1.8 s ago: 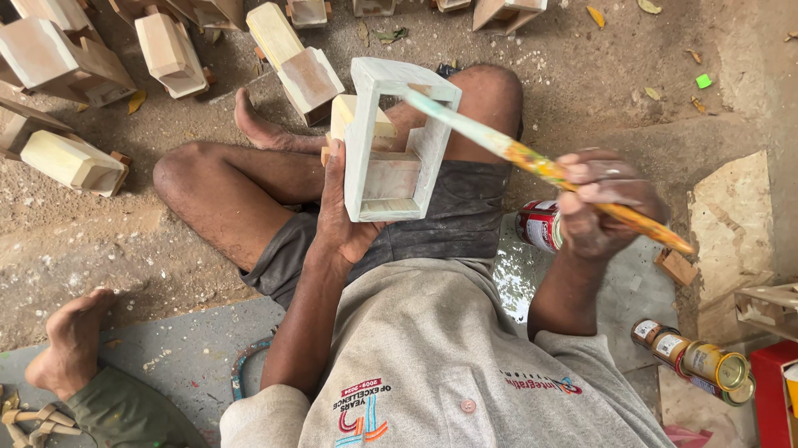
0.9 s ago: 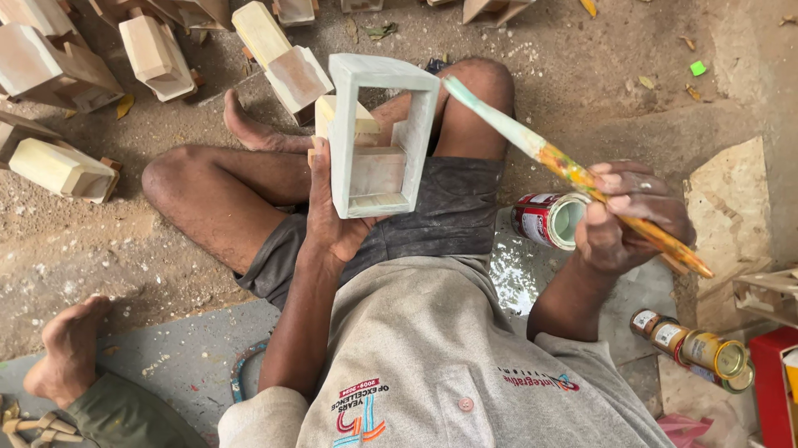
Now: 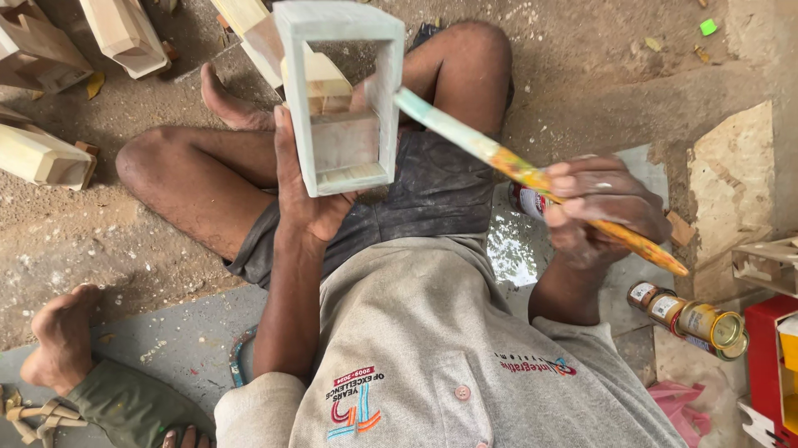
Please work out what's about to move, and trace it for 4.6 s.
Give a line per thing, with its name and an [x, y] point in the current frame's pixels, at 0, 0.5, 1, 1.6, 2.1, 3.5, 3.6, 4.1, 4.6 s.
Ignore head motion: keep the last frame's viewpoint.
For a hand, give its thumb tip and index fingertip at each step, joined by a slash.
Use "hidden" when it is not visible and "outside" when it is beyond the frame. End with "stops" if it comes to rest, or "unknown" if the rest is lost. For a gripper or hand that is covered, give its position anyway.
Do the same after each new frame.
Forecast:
wooden toy truck with pale painted cab: [330, 97] [304, 84] [286, 82] [271, 81] [274, 84] [305, 86] [307, 87] [320, 84] [330, 79]
orange-handled paintbrush: [539, 179] [533, 208] [521, 151] [479, 208] [454, 219] [526, 141] [544, 117] [574, 91] [581, 101]
left hand: [272, 116]/[340, 103] [236, 128]/[288, 105] [218, 127]/[286, 97] [234, 128]/[270, 97] [239, 127]/[277, 100] [252, 121]/[281, 100] [253, 121]/[283, 99] [263, 124]/[298, 92] [275, 117]/[319, 94]
right hand: [554, 214]/[578, 208] [557, 235]/[583, 224] [568, 172]/[593, 157] [483, 220]/[509, 213] [456, 232]/[482, 226] [506, 143]/[550, 117] [518, 124]/[564, 99] [551, 103]/[611, 69] [556, 105]/[616, 60]

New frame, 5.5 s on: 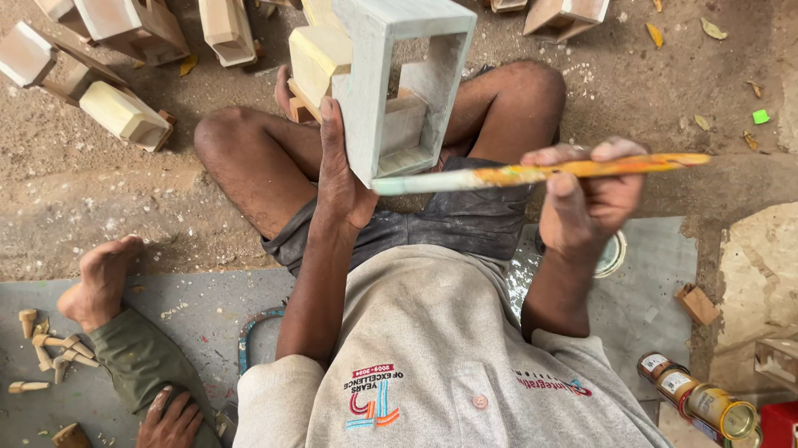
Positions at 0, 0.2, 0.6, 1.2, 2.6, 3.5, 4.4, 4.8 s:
wooden toy truck with pale painted cab: [372, 85] [370, 76] [347, 46] outside outside outside outside [429, 37]
orange-handled paintbrush: [539, 173] [572, 161] [616, 130] [637, 40] outside outside outside outside
left hand: [322, 114]/[358, 100] [319, 103]/[361, 86] [330, 85]/[354, 71] [358, 19]/outside outside outside [429, 51]/outside outside/[433, 22]
right hand: [570, 175]/[609, 151] [599, 163]/[637, 143] [680, 132]/[704, 112] [714, 51]/[763, 33] outside outside outside outside

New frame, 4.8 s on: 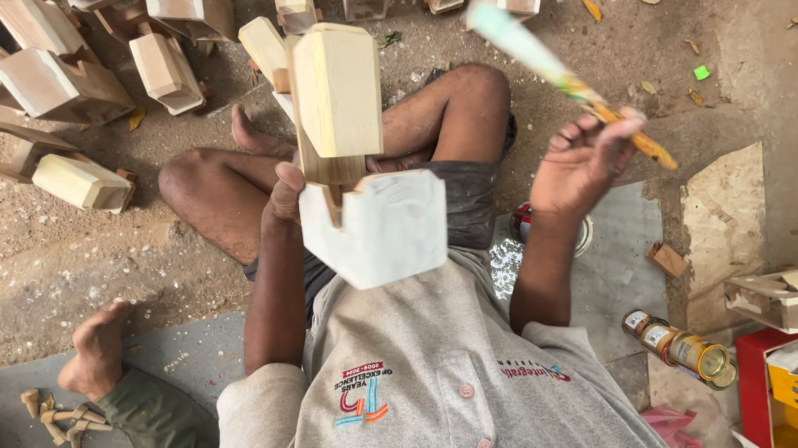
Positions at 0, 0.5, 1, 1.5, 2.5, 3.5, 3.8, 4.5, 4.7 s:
wooden toy truck with pale painted cab: [355, 168] [341, 203] [361, 191] [359, 142] [356, 76] [306, 98] [324, 113] stops
orange-handled paintbrush: [576, 90] [499, 32] [428, 32] [481, 32] [508, 61] [651, 223] [615, 250] [599, 257] [577, 240]
left hand: [275, 173]/[358, 141] [296, 147]/[392, 149] [299, 134]/[387, 125] [243, 146]/[308, 85] [294, 148]/[327, 107] [255, 132]/[290, 75] [239, 147]/[277, 86] [232, 159]/[273, 96] [230, 160]/[272, 97]
right hand: [630, 133]/[622, 117] [505, 52]/[494, 38] [470, 40]/[436, 44] [497, 27]/[460, 26] [504, 37]/[462, 12] [687, 260]/[673, 240] [630, 254]/[623, 252] [603, 254]/[603, 252] [576, 238]/[581, 236]

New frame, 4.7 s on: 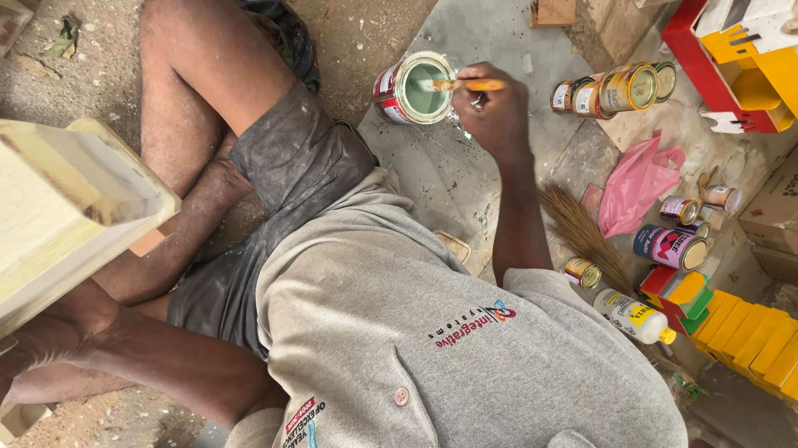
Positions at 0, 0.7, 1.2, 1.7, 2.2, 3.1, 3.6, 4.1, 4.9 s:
wooden toy truck with pale painted cab: [62, 214] [55, 212] [57, 211] [66, 203] [77, 199] [42, 211] [118, 194] [145, 181] [160, 192]
orange-handled paintbrush: [461, 85] [450, 86] [443, 77] [479, 74] [499, 85] [529, 84] [444, 11] [298, 109] [90, 262]
left hand: [7, 380]/outside [3, 392]/outside outside [11, 358]/outside [14, 351]/outside [24, 377]/outside [62, 336]/[53, 179] [80, 308]/[97, 175] [70, 296]/[96, 188]
right hand: [460, 84]/[462, 78] [444, 84]/[442, 81] [439, 78]/[436, 71] [481, 67]/[487, 71] [502, 76]/[510, 81] [538, 88]/[542, 77] outside [329, 96]/[308, 50] [31, 291]/[5, 232]

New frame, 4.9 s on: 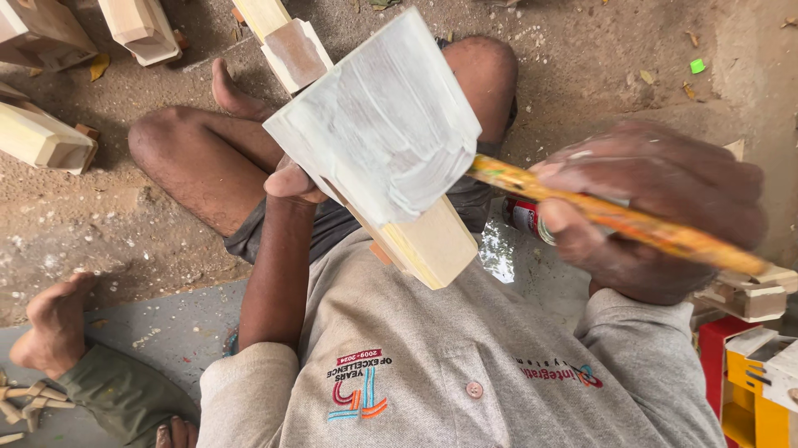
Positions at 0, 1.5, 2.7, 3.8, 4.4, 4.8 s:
wooden toy truck with pale painted cab: [384, 152] [383, 132] [392, 122] [399, 120] [394, 120] [383, 117]
orange-handled paintbrush: [605, 214] [581, 217] [591, 215] [534, 210] [631, 204] [603, 154]
left hand: [289, 156]/[343, 112] [281, 168]/[343, 111] [302, 153]/[346, 105] [319, 150]/[350, 105] [300, 152]/[348, 109] [295, 143]/[364, 103]
right hand: [534, 193]/[554, 165] [521, 196]/[541, 166] [521, 190]/[546, 163] [516, 202]/[533, 189] [626, 198]/[640, 184] [654, 164]/[660, 149]

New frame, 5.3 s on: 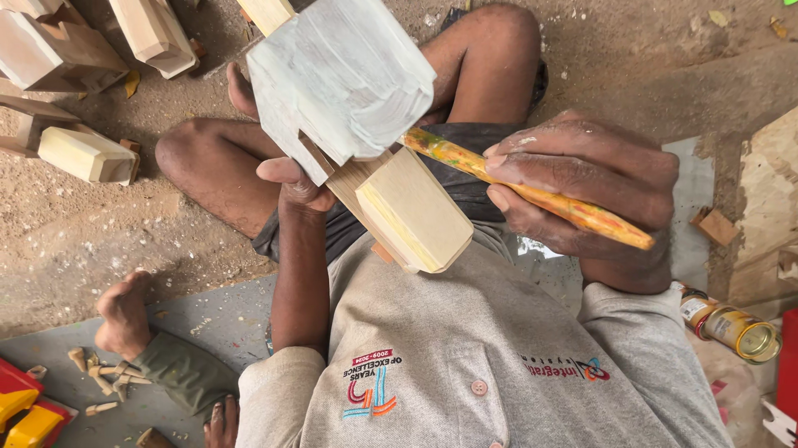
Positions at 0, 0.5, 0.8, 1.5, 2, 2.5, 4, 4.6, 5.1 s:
wooden toy truck with pale painted cab: [362, 134] [361, 124] [359, 122] [359, 121] [362, 121] [366, 125] [318, 154] [320, 146] [323, 143]
orange-handled paintbrush: [524, 189] [536, 180] [571, 192] [551, 147] [586, 104] [576, 154] [629, 214] [623, 206] [649, 232]
left hand: [266, 175]/[344, 105] [265, 166]/[346, 93] [264, 164]/[345, 94] [263, 158]/[340, 91] [265, 156]/[348, 93] [260, 157]/[338, 96] [320, 148]/[313, 83] [324, 157]/[316, 91] [334, 132]/[303, 76]
right hand: [496, 192]/[511, 169] [498, 184]/[517, 154] [546, 182]/[557, 170] [566, 146]/[587, 127] [598, 91]/[595, 89] [547, 169]/[559, 138] [633, 210]/[634, 210] [623, 201]/[623, 203] [664, 227]/[663, 238]

